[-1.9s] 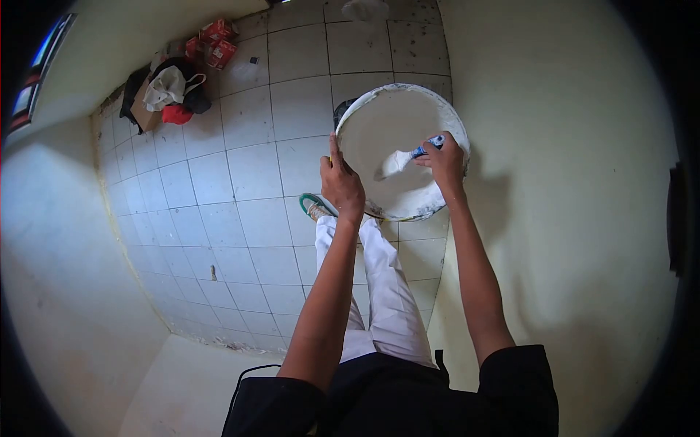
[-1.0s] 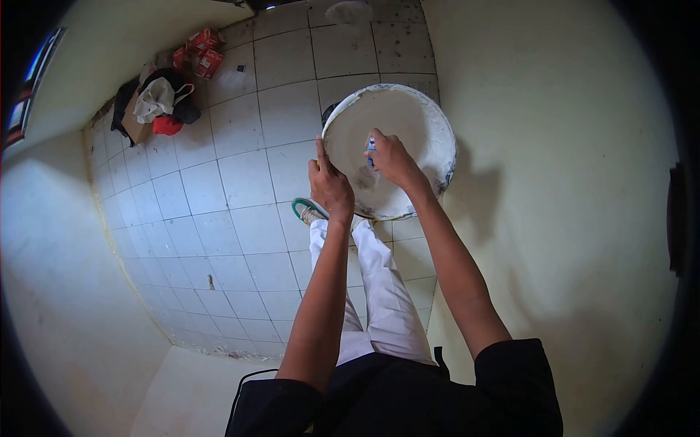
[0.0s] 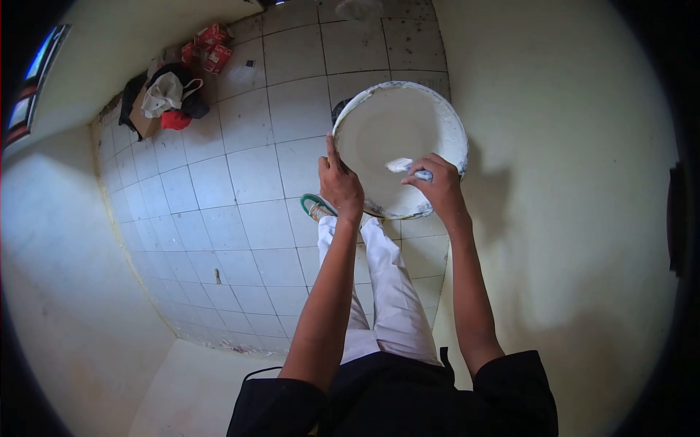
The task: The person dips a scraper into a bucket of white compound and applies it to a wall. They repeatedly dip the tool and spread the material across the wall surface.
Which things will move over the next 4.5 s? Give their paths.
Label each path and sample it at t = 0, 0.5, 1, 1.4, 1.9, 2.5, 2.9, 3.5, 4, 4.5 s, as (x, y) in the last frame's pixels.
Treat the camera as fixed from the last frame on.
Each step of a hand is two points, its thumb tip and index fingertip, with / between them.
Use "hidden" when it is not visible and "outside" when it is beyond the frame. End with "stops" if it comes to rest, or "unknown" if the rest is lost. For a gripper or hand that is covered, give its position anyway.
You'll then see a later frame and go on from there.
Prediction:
paintbrush with blue handle: (411, 169) (418, 176) (403, 185) (383, 168) (409, 164) (405, 174) (384, 182) (431, 183) (512, 283) hidden
left hand: (342, 160)/(329, 136) (340, 159)/(328, 136) (342, 161)/(329, 136) (342, 164)/(327, 136) (343, 160)/(327, 135) (340, 160)/(328, 136) (342, 160)/(328, 134) (340, 159)/(332, 137) (391, 187)/(394, 182) (633, 364)/(627, 353)
right hand: (409, 177)/(413, 169) (422, 183)/(424, 175) (406, 186)/(407, 186) (382, 166)/(383, 165) (409, 168)/(413, 164) (407, 173)/(409, 171) (381, 186)/(382, 180) (447, 190)/(447, 183) (525, 309)/(525, 298) unknown

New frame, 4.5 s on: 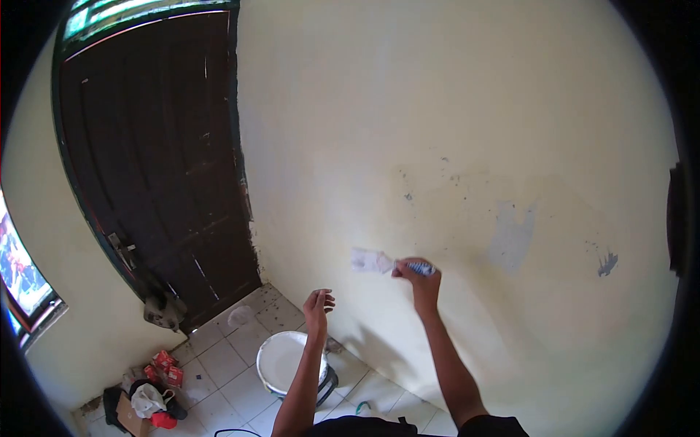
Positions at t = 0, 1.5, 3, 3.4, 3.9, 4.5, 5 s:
paintbrush with blue handle: (390, 264) (406, 153) (419, 105) (424, 70) (402, 101) (423, 87) (399, 123)
left hand: (323, 291)/(331, 293) (352, 255)/(360, 260) (361, 249)/(369, 252) (360, 250)/(368, 253) (357, 251)/(365, 254) stops
right hand: (401, 266)/(401, 265) (407, 154)/(403, 149) (411, 130)/(410, 126) (423, 59)/(425, 53) (401, 116)/(390, 111) (417, 105)/(408, 97) (401, 121)/(398, 116)

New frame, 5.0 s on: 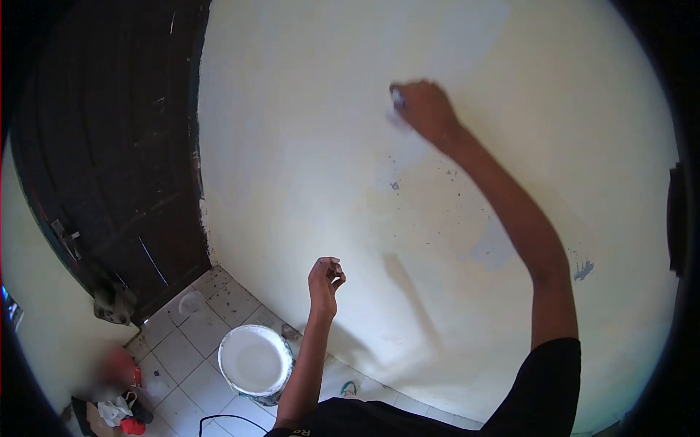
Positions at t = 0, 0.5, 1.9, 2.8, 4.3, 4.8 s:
paintbrush with blue handle: (398, 107) (361, 216) (387, 134) (379, 182) (407, 76) (380, 121)
right hand: (401, 105)/(398, 98) (347, 238)/(350, 234) (358, 161)/(362, 156) (359, 212)/(364, 209) (383, 99)/(377, 96) (379, 135)/(366, 121)

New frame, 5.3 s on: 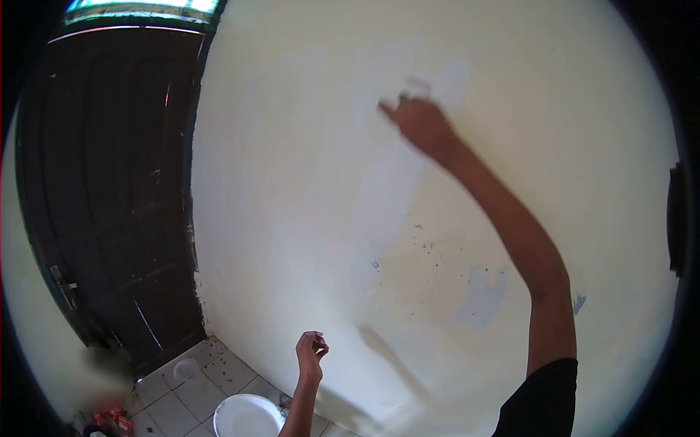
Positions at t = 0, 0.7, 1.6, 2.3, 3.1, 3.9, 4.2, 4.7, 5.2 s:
paintbrush with blue handle: (399, 138) (482, 20) hidden (454, 51) (428, 160) (363, 268) (409, 175) (336, 296) (382, 216)
right hand: (398, 122)/(384, 113) (484, 25)/(476, 12) (427, 46)/(415, 33) (456, 65)/(451, 50) (427, 157)/(430, 150) (358, 279)/(351, 271) (401, 189)/(393, 178) (336, 300)/(332, 298) (366, 239)/(359, 234)

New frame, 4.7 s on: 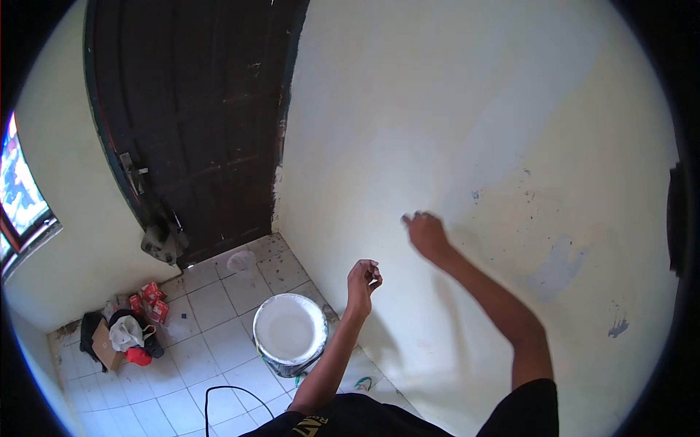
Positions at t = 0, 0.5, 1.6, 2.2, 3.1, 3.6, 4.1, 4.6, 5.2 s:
paintbrush with blue handle: (416, 220) (491, 142) (426, 203) (395, 272) (389, 238) (423, 201) (373, 264) (447, 142) (380, 255)
left hand: (367, 263)/(375, 266) (369, 263)/(377, 266) (367, 264)/(375, 268) (393, 283)/(402, 280) (384, 251)/(390, 257) (417, 209)/(419, 218) (373, 265)/(368, 275) (437, 157)/(438, 171) (379, 253)/(372, 264)
right hand: (414, 224)/(411, 220) (467, 163)/(460, 154) (405, 225)/(406, 222) (406, 284)/(406, 281) (407, 308)/(405, 301) (426, 283)/(422, 282) (415, 285)/(411, 285) (420, 286)/(416, 287) (419, 310)/(416, 309)

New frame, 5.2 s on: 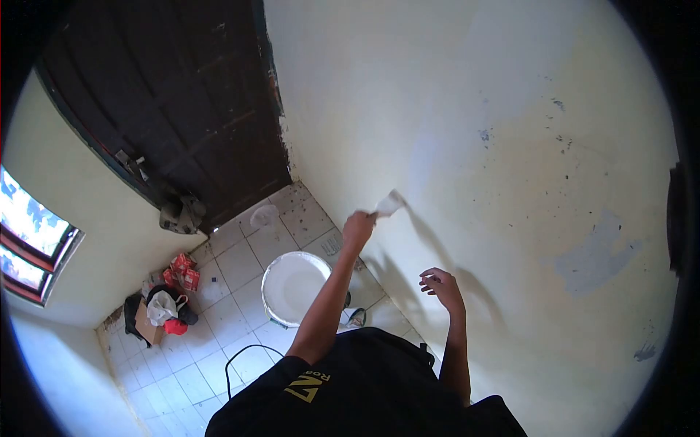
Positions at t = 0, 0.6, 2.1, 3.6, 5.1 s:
paintbrush with blue handle: (382, 211) (409, 151) (430, 165) (513, 78) (454, 198)
left hand: (379, 210)/(374, 222) (397, 157)/(396, 178) (429, 159)/(419, 185) (501, 87)/(496, 111) (442, 218)/(442, 230)
right hand: (425, 280)/(422, 278) (433, 280)/(430, 277) (423, 307)/(425, 301) (415, 328)/(416, 324) (418, 332)/(419, 330)

